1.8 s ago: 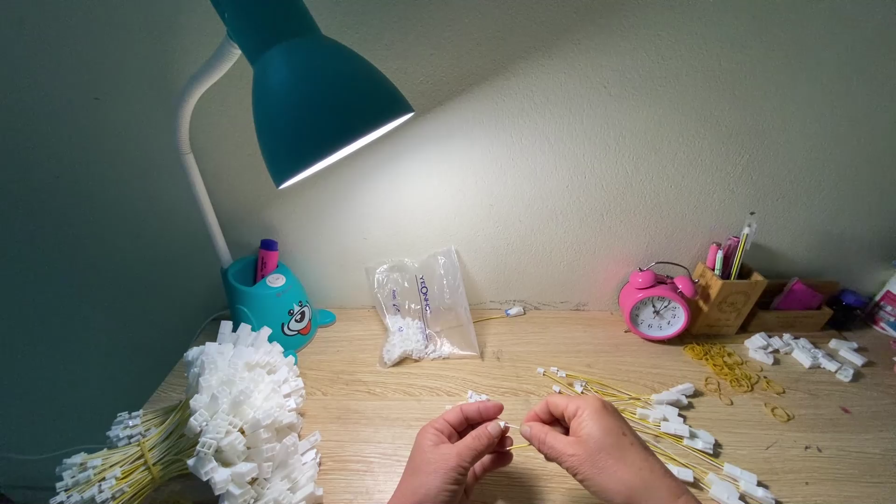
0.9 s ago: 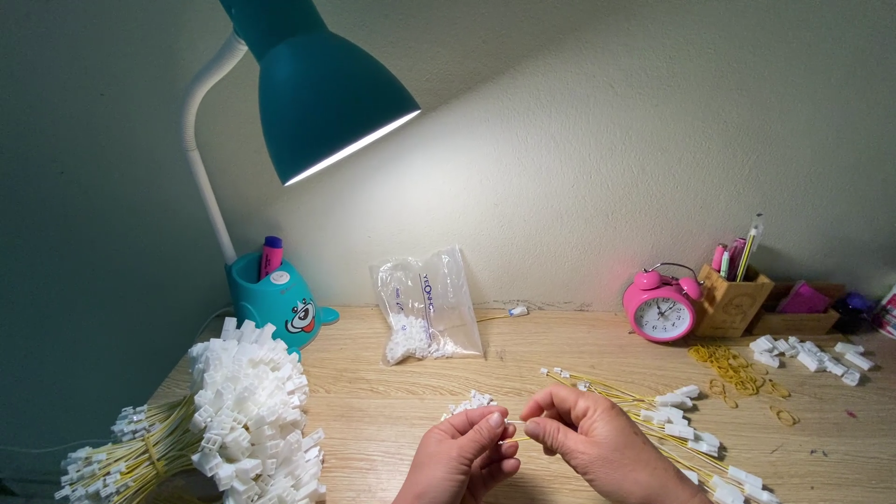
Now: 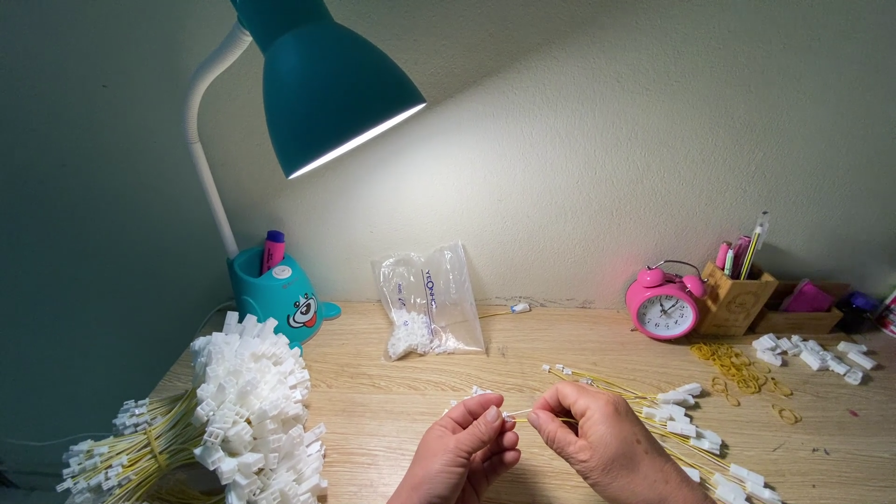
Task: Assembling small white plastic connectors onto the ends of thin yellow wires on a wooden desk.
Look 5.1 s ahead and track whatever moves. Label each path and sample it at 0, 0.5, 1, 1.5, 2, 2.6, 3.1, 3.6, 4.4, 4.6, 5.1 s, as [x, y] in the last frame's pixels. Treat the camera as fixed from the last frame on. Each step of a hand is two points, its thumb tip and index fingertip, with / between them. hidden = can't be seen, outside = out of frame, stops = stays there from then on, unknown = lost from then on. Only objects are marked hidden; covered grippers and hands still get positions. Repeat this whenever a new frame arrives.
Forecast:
yellow wire with white plug: [529, 413] [531, 414] [530, 413] [529, 417] [531, 413] [532, 416] [536, 417] [529, 413] [522, 415] [524, 416] [647, 442]
small white connector: [507, 416] [508, 418] [508, 419] [504, 417] [506, 418] [509, 420] [508, 422] [506, 416] [505, 416] [508, 419] [590, 380]
right hand: [533, 416]/[541, 430] [533, 417]/[542, 429] [533, 418]/[541, 427] [526, 429]/[539, 430] [533, 418]/[544, 429] [539, 419]/[549, 426] [538, 422]/[548, 430] [529, 418]/[540, 426] [524, 417]/[531, 417] [522, 418]/[528, 419] [633, 408]/[631, 377]

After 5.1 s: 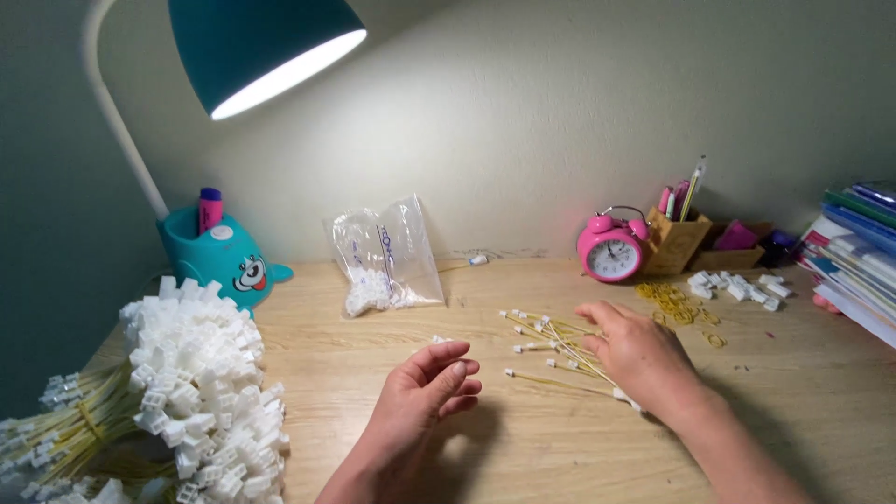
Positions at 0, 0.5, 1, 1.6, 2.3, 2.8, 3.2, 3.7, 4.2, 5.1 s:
yellow wire with white plug: [595, 367] [578, 355] stops
small white connector: [545, 321] [569, 318] stops
yellow wire with white plug: hidden hidden [540, 416] [499, 382] [465, 361] [466, 367] [461, 370] [489, 389] [478, 378] [477, 392]
left hand: [463, 368]/[466, 350] [484, 390]/[488, 374] [462, 362]/[485, 382] [455, 361]/[460, 361] [472, 368]/[475, 362] [486, 386]/[485, 365] [483, 373]/[483, 389] [439, 353]/[452, 364] [469, 374]/[473, 374] [439, 404]/[435, 408]
right hand: [583, 343]/[582, 315] outside [546, 424]/[559, 430] [509, 399]/[503, 381] [513, 390]/[507, 372] [513, 381]/[495, 390] [509, 387]/[498, 399] [523, 396]/[514, 399] [473, 379]/[486, 393] [481, 394]/[498, 406]

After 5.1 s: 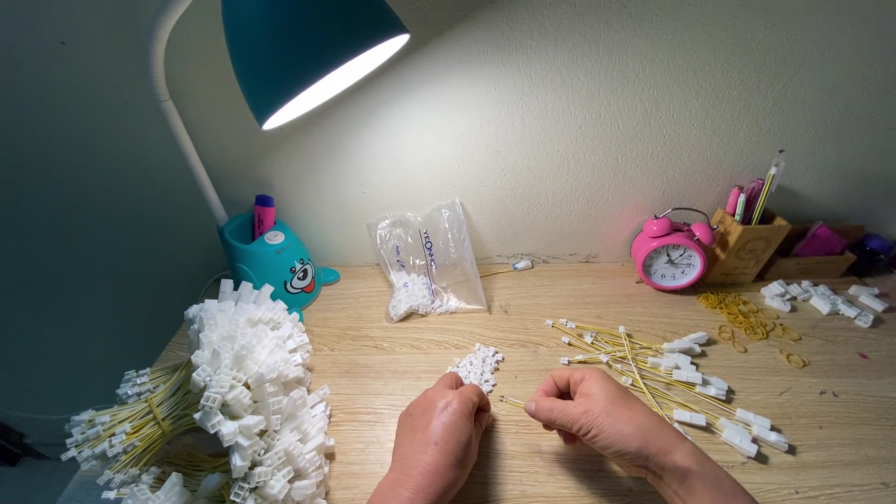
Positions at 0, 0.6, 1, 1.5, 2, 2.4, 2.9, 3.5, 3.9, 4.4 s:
yellow wire with white plug: [522, 405] [530, 395] [526, 396] [528, 393] stops
left hand: [482, 414]/[478, 418] [513, 391]/[517, 393] [511, 391]/[519, 391] [497, 387]/[502, 380] [496, 380]/[498, 376] [510, 395]/[512, 387] [510, 387]/[508, 396] [509, 383]/[510, 391] [509, 383]/[513, 383] [524, 394]/[518, 395]
right hand: [526, 407]/[545, 421] [535, 399]/[551, 411] [529, 399]/[538, 411] [533, 396]/[542, 407] [536, 390]/[552, 408] [536, 391]/[550, 406] [534, 391]/[547, 406] stops

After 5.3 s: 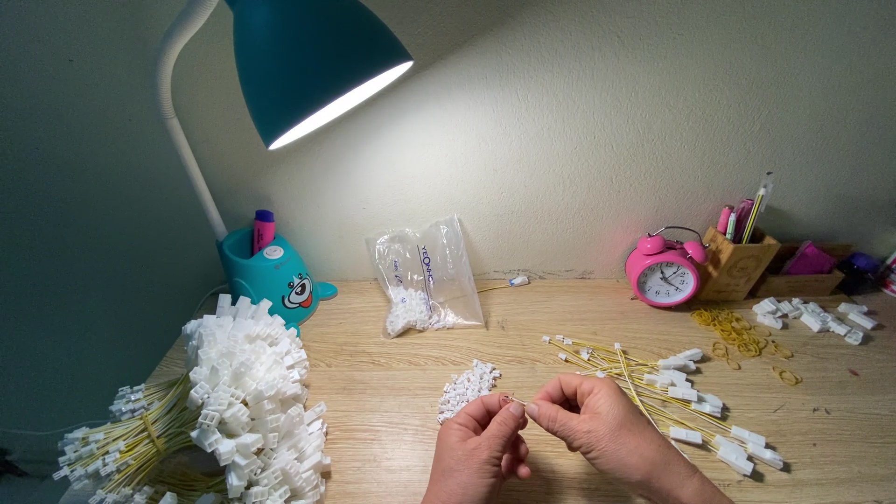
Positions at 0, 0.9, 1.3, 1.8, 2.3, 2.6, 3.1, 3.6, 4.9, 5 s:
small white connector: hidden hidden [494, 396] [493, 396] [508, 406] stops
left hand: [521, 405]/[519, 414] [523, 409]/[524, 411] [488, 395]/[496, 383] [489, 394]/[492, 387] [512, 398]/[512, 404] [510, 406]/[506, 416] [508, 418]/[502, 419] [498, 405]/[511, 411] [495, 398]/[510, 401] [498, 401]/[505, 395]

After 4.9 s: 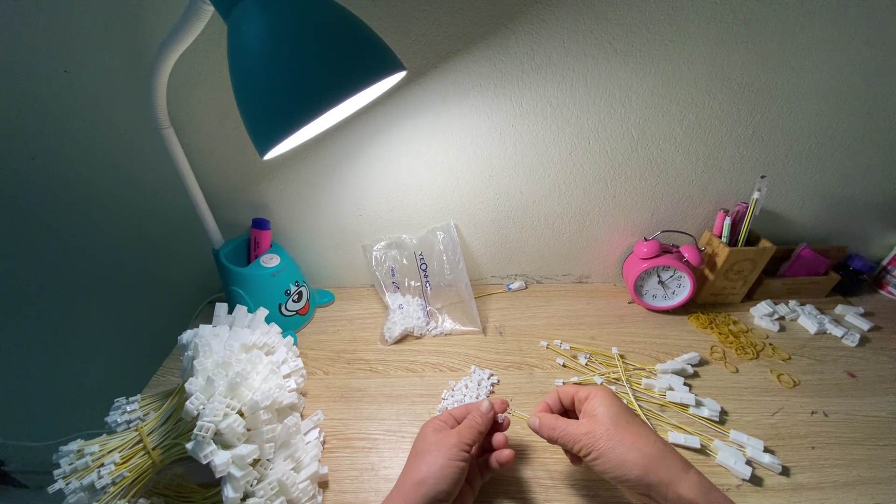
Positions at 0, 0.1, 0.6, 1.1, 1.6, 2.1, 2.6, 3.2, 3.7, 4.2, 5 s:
left hand: [492, 404]/[508, 407] [496, 407]/[503, 401] [493, 407]/[496, 401] [499, 412]/[501, 396] [497, 416]/[493, 401] [500, 414]/[501, 403] [502, 418]/[506, 406] [503, 418]/[498, 401] [503, 420]/[506, 407] stops

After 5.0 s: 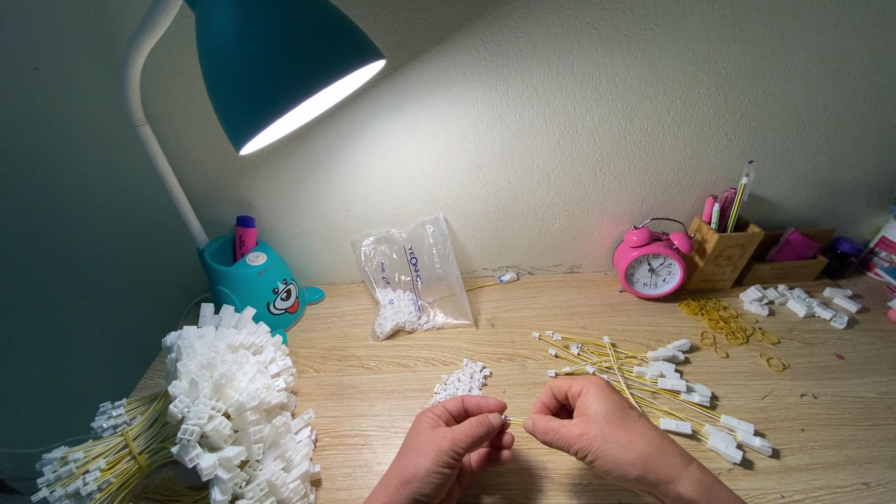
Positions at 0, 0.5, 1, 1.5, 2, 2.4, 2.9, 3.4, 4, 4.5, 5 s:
yellow wire with white plug: [519, 421] [520, 420] [518, 416] [519, 418] [519, 418] [581, 383] [540, 423] [532, 408] [534, 402] [658, 398] [643, 397]
small white connector: [503, 419] [506, 417] [505, 413] [507, 415] [507, 413] [545, 375] [491, 398] [458, 390] [458, 390] hidden hidden
left hand: [499, 417]/[498, 412] [503, 415]/[502, 411] [500, 409]/[500, 406] [503, 413]/[501, 408] [500, 411]/[501, 405] [485, 404]/[484, 391] [509, 400]/[507, 415] [476, 388]/[482, 395] [477, 389]/[485, 397] [519, 421]/[517, 398] [521, 427]/[524, 412]
right hand: [527, 424]/[539, 433] [529, 423]/[541, 432] [525, 417]/[538, 430] [527, 418]/[537, 430] [522, 419]/[537, 431] [589, 385]/[594, 400] [542, 424]/[532, 404] [571, 429]/[558, 406] [593, 398]/[572, 401] [654, 408]/[643, 400] outside

